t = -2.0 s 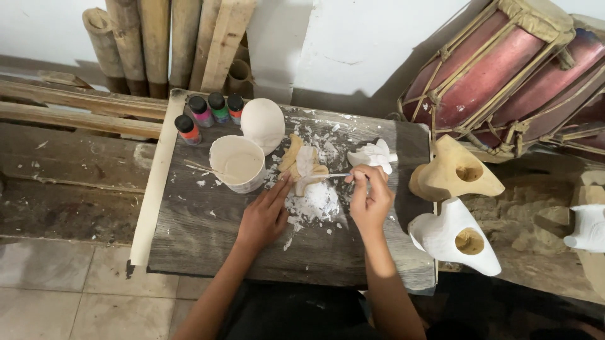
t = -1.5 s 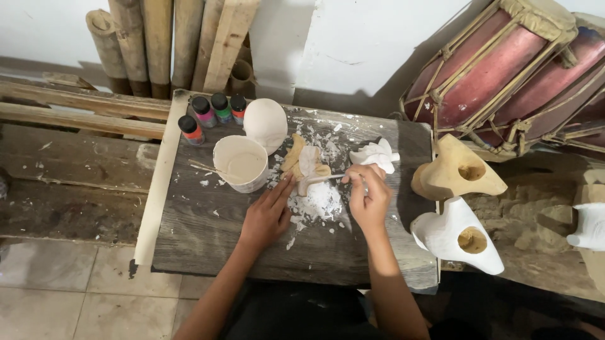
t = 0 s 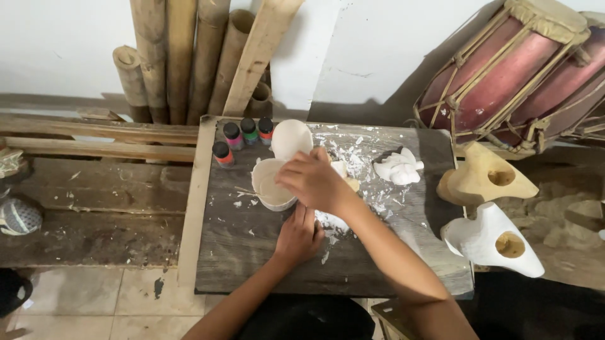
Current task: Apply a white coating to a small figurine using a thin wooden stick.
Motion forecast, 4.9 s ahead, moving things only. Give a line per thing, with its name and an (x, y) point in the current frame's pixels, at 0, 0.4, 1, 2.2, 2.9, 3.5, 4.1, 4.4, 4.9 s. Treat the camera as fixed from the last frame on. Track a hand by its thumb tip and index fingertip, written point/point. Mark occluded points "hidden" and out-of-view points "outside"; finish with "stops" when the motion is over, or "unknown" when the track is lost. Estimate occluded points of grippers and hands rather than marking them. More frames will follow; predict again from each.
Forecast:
thin white-coated stick: (292, 178) (284, 186) (370, 174) (356, 189) (370, 186) (368, 179) (371, 173) (369, 176) (368, 177)
left hand: (318, 226)/(313, 210) (317, 226)/(312, 208) (313, 233)/(321, 211) (317, 229)/(322, 200) (321, 227)/(334, 198) stops
right hand: (277, 185)/(282, 185) (291, 181)/(287, 183) (412, 164)/(404, 166) (374, 185)/(369, 186) (398, 184)/(390, 184) (395, 173)/(388, 174) (394, 166)/(386, 168) (394, 166)/(386, 170) (393, 169)/(385, 174)

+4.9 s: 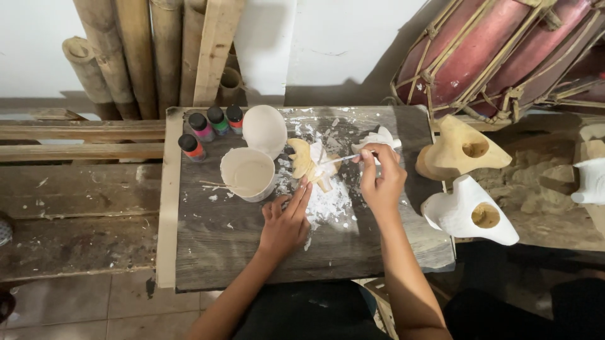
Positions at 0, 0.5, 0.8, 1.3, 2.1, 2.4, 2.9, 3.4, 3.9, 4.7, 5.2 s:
thin white-coated stick: (341, 160) (338, 165) (339, 167) (350, 169) (347, 173) (341, 179) (338, 176) (335, 161) (334, 152) (300, 143) (313, 149)
left hand: (302, 217)/(311, 184) (302, 216)/(312, 185) (302, 216)/(311, 184) (302, 216)/(312, 185) (303, 215)/(312, 184) (303, 216)/(311, 185) (303, 215)/(312, 184) (302, 215)/(308, 183) (302, 214)/(304, 181) (300, 213)/(303, 182) (302, 219)/(301, 204)
right hand: (366, 149)/(359, 154) (356, 156)/(350, 161) (361, 159)/(354, 164) (371, 162)/(365, 166) (367, 168)/(359, 171) (361, 177)/(354, 179) (354, 172)/(348, 175) (349, 153)/(345, 158) (350, 142)/(344, 146) (326, 132)/(317, 134) (245, 168)/(249, 173)

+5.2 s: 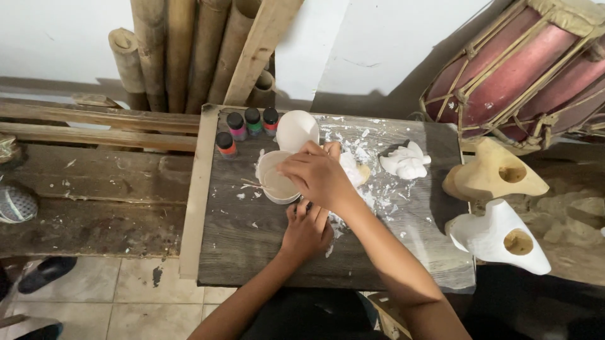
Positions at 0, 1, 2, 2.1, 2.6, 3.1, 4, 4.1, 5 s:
thin white-coated stick: (353, 159) (371, 171) (367, 165) (367, 165) (360, 173) (359, 170) (366, 166) (364, 167) (361, 164)
left hand: (326, 225)/(326, 210) (324, 221)/(331, 191) (326, 220)/(333, 190) (326, 220)/(334, 190) (327, 221)/(339, 192) stops
right hand: (284, 172)/(287, 176) (415, 165)/(407, 168) (391, 156)/(386, 160) (392, 156)/(386, 160) (378, 162)/(375, 167) (373, 160)/(371, 161) (388, 152)/(385, 156) (386, 153)/(383, 156) (378, 150)/(375, 152)

